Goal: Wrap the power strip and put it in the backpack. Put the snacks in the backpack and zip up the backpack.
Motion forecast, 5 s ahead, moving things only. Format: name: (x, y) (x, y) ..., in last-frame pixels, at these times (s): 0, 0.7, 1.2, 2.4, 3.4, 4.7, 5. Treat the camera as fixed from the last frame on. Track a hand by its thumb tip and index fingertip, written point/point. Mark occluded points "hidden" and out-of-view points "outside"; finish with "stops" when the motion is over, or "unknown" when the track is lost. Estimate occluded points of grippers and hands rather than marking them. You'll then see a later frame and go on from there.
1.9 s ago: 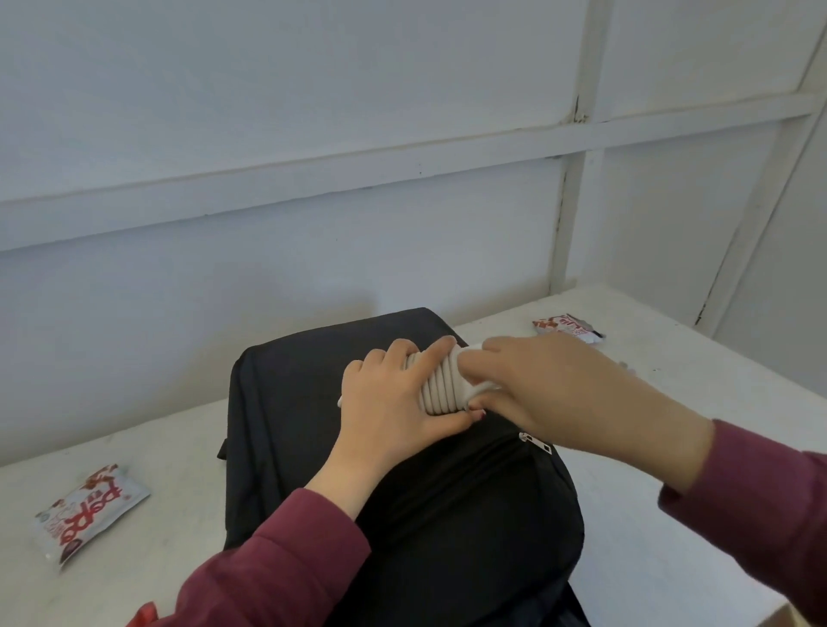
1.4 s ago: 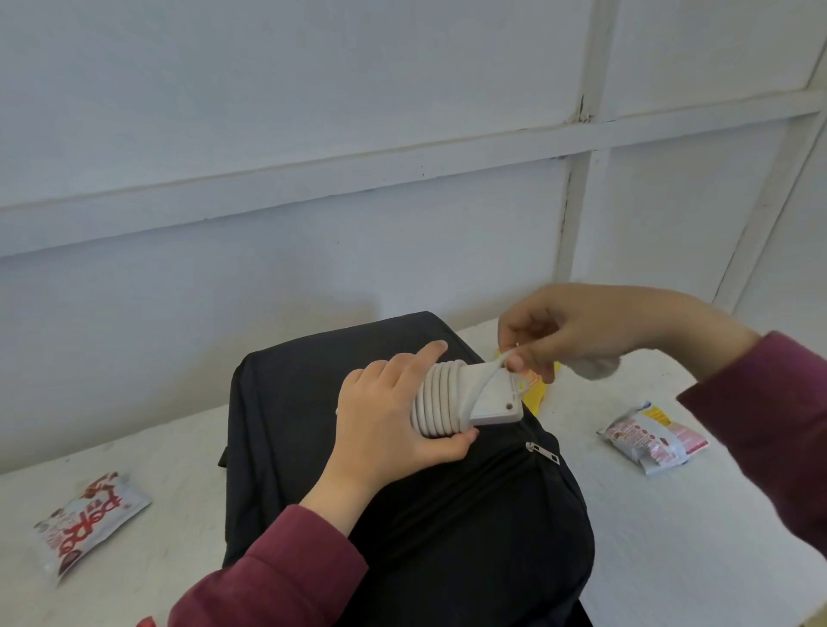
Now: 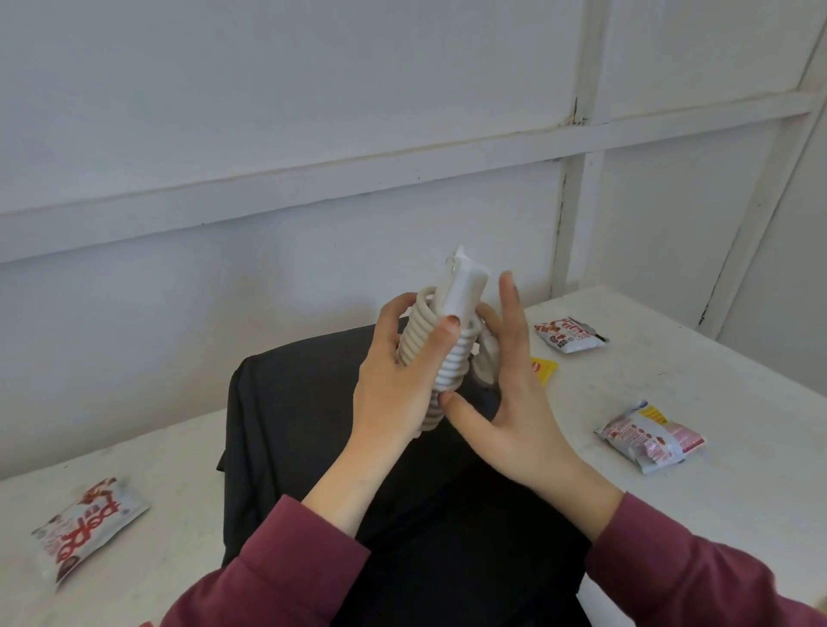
white power strip with cord: (439, 339) (493, 436) (573, 597) outside (345, 580) hidden hidden
black backpack: (411, 481) (411, 481) (411, 481) (347, 506) (349, 491) (374, 481) (391, 491)
left hand: (462, 318)/(434, 289) (471, 370)/(498, 387) outside/(422, 558) (331, 572)/(361, 503) (297, 528)/(315, 438) outside/(356, 602) (497, 460)/(515, 438)
right hand: (435, 386)/(494, 272) (485, 413)/(550, 330) (572, 544)/(726, 489) outside/(574, 587) (364, 559)/(469, 556) (529, 609)/(543, 555) (628, 479)/(613, 477)

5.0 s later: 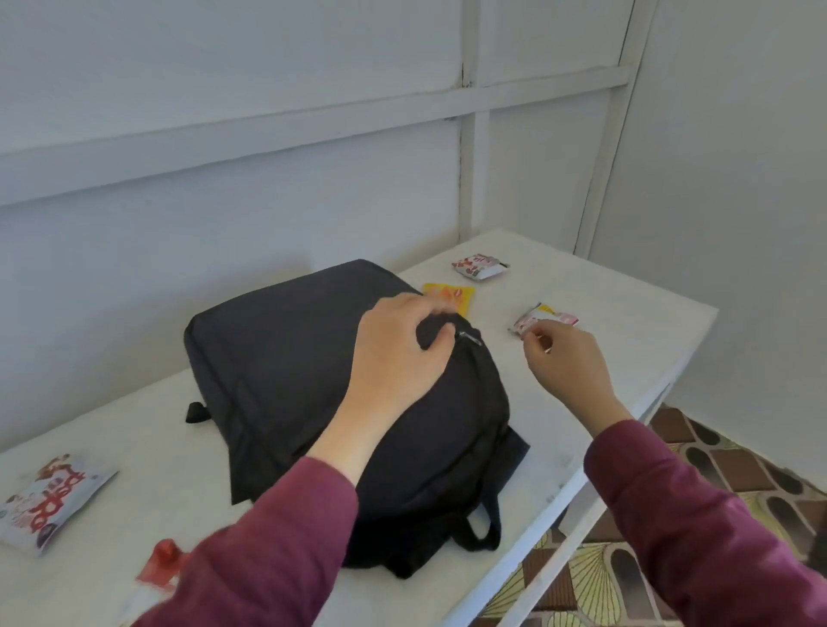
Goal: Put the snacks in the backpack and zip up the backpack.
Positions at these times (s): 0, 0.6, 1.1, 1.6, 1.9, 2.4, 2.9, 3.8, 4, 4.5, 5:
black backpack: (349, 407) (349, 407) (349, 407) (349, 407) (349, 407) (349, 407) (383, 404) (388, 394) (388, 395) (388, 394) (393, 389)
white, pink and yellow snack packet: (544, 319) (537, 323) (550, 308) (524, 285) (457, 300) (410, 322) (415, 378) (400, 329) (406, 337) hidden hidden
yellow Nabati wafer packet: (450, 297) (461, 292) (477, 297) (466, 232) (371, 292) (345, 314) (355, 299) (355, 299) (355, 299) (318, 330) (324, 331)
left hand: (449, 321)/(459, 305) (483, 316)/(442, 288) (477, 315)/(458, 293) (468, 264)/(448, 226) (377, 322)/(346, 287) (394, 385)/(374, 370) (349, 321)/(339, 324) (338, 311)/(331, 309) (340, 326)/(327, 326) (341, 394)/(343, 381) (347, 393)/(345, 384)
right hand: (533, 335)/(523, 339) (531, 334)/(535, 304) (554, 313)/(544, 294) (524, 295)/(518, 264) (452, 311)/(446, 278) (409, 330)/(398, 295) (426, 393)/(406, 360) (414, 378)/(379, 343) (411, 380)/(394, 378) (357, 315)/(322, 290) (350, 334)/(327, 305)

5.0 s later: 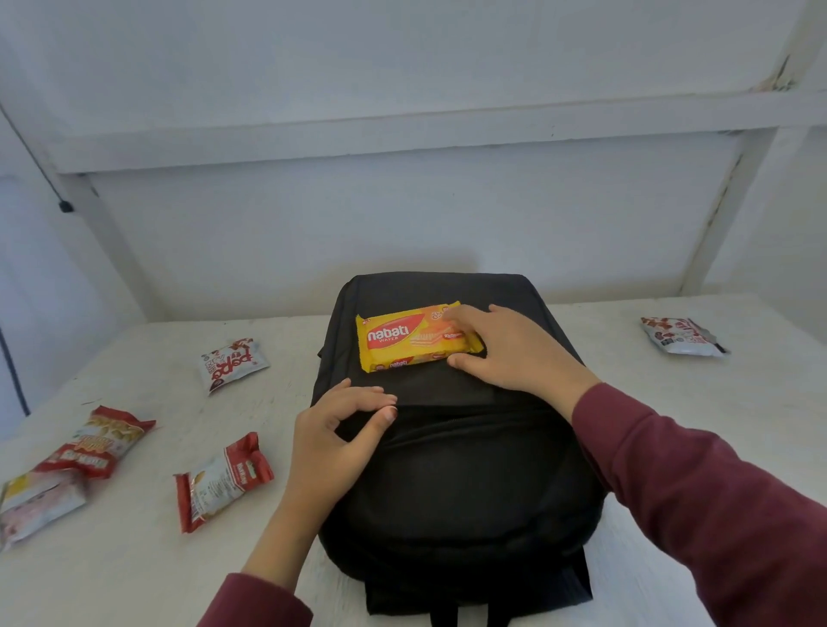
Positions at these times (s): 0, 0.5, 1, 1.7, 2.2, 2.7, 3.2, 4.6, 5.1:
yellow Nabati wafer packet: (416, 336) (434, 348) (475, 347) (466, 409) (456, 397) (446, 377) hidden hidden (430, 401)
white and red Popo snack packet: (682, 336) (682, 336) (682, 336) (682, 336) (682, 336) (682, 336) (682, 336) (654, 340) (569, 401)
left hand: (396, 407)/(403, 396) (399, 409)/(405, 399) (416, 402)/(420, 391) (408, 342)/(412, 334) (407, 341)/(415, 328) (406, 337)/(412, 326) (470, 366)/(494, 352) (557, 353)/(570, 340) (449, 386)/(450, 383)
right hand: (446, 350)/(441, 312) (448, 370)/(450, 324) (505, 375)/(509, 341) (461, 456)/(496, 422) (457, 481)/(447, 445) (428, 441)/(421, 384) (508, 487)/(465, 440) (660, 355)/(668, 347) (580, 433)/(589, 406)

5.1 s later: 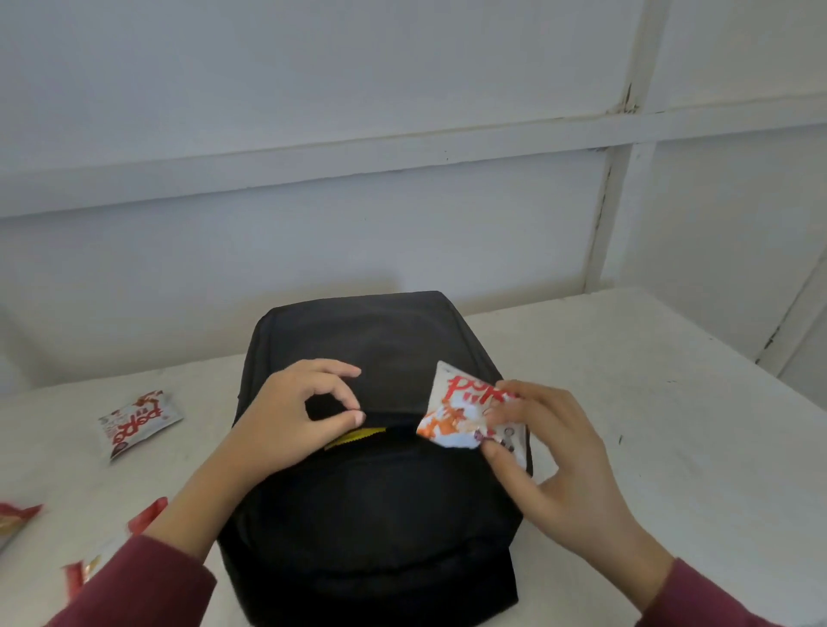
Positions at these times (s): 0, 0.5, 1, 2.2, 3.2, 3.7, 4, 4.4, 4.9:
white and red Popo snack packet: (470, 414) (392, 439) (391, 422) (397, 431) stops
red and white nut snack packet: (114, 549) (114, 549) (114, 549) (114, 549) (121, 556) (121, 492) (289, 406) (386, 371) (353, 482)
pink, white and yellow snack packet: outside outside outside outside outside outside outside (263, 394) (261, 370)
left hand: (362, 416)/(362, 413) (352, 388)/(355, 391) (349, 385)/(351, 388) (276, 473)/(283, 450) outside outside (144, 461)/(116, 413) (315, 403)/(314, 380) (311, 417)/(314, 404)
right hand: (480, 444)/(486, 416) (404, 479)/(410, 452) (359, 503)/(366, 430) (368, 533)/(369, 497) (49, 599)/(78, 537) (42, 545)/(65, 483) (240, 445)/(258, 391) (366, 399)/(372, 346) (332, 522)/(346, 463)

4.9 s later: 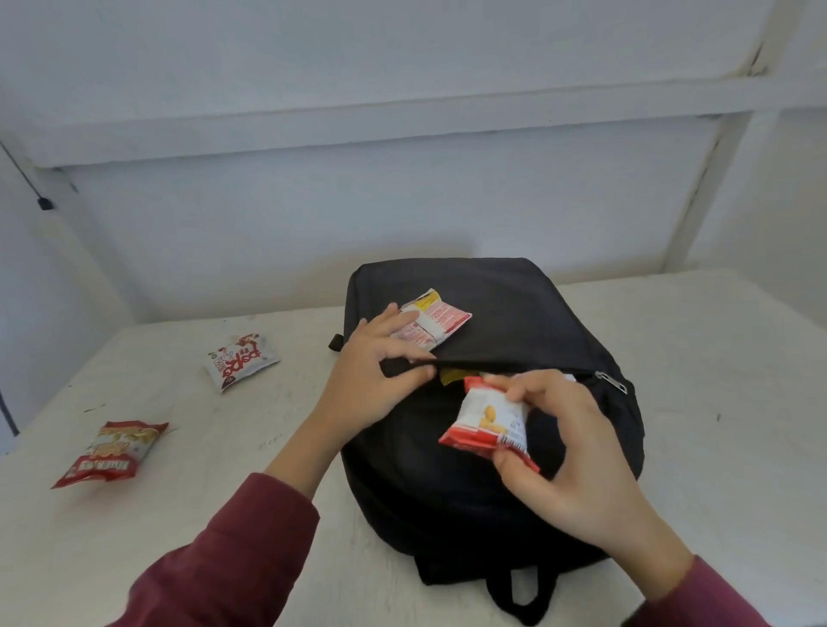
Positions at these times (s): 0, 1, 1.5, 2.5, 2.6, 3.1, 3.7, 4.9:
red and white nut snack packet: (491, 421) (451, 361) (446, 352) hidden hidden (451, 354) (451, 354) hidden
pink, white and yellow snack packet: (432, 319) (432, 319) (432, 319) (439, 302) (456, 298) (481, 418) (463, 390) (442, 377)
left hand: (435, 362)/(443, 349) (425, 328)/(426, 310) (423, 330)/(427, 310) (441, 381)/(443, 356) (450, 380)/(454, 351) (438, 322)/(450, 306) (437, 338)/(446, 327) (438, 354)/(433, 338)
right hand: (490, 450)/(503, 399) (449, 441)/(424, 383) (437, 422)/(412, 369) (460, 306)/(451, 289) (485, 307)/(476, 284) (518, 438)/(497, 413) (493, 412)/(476, 391) (460, 439)/(449, 401)

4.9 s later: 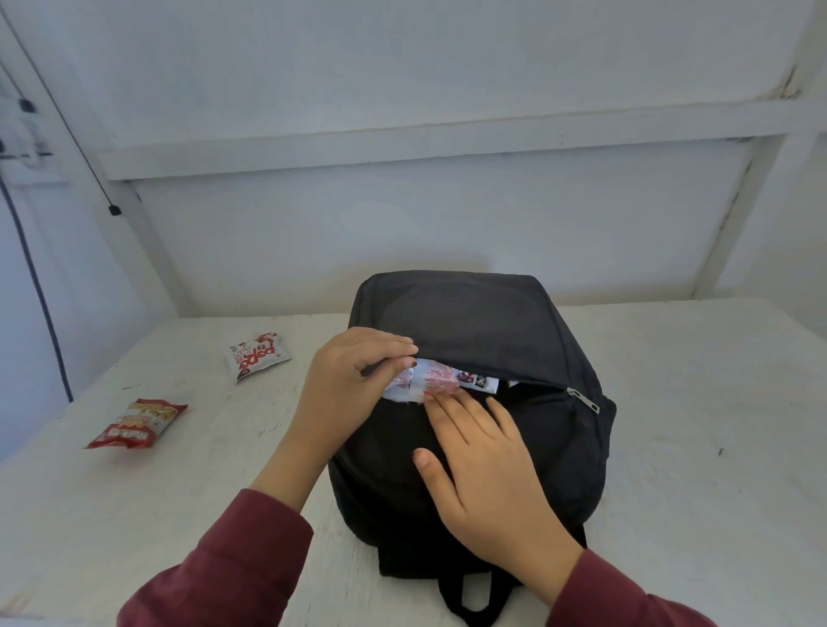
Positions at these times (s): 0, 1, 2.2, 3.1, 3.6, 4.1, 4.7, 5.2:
black backpack: (470, 416) (456, 383) (456, 383) (456, 383) (456, 383) (460, 424) stops
pink, white and yellow snack packet: (421, 381) (437, 399) stops
white and red Popo snack packet: (258, 354) (258, 354) (246, 363) (473, 314) (551, 332) (495, 423) (512, 395) (497, 376)
red and gold nut snack packet: (138, 424) (138, 424) (115, 414) (377, 304) (460, 317) (471, 310) stops
left hand: (410, 356)/(411, 342) (178, 430)/(181, 417) (128, 431)/(116, 406) (386, 329)/(378, 292) (455, 333)/(467, 295) (479, 351)/(490, 343) (480, 340)/(491, 326) (479, 337)/(489, 327)
right hand: (418, 436)/(423, 404) (204, 406)/(212, 395) (244, 363)/(247, 347) (475, 327)/(482, 293) (557, 348)/(565, 309) (514, 438)/(500, 396) (486, 452)/(494, 410) (481, 420)/(494, 395)

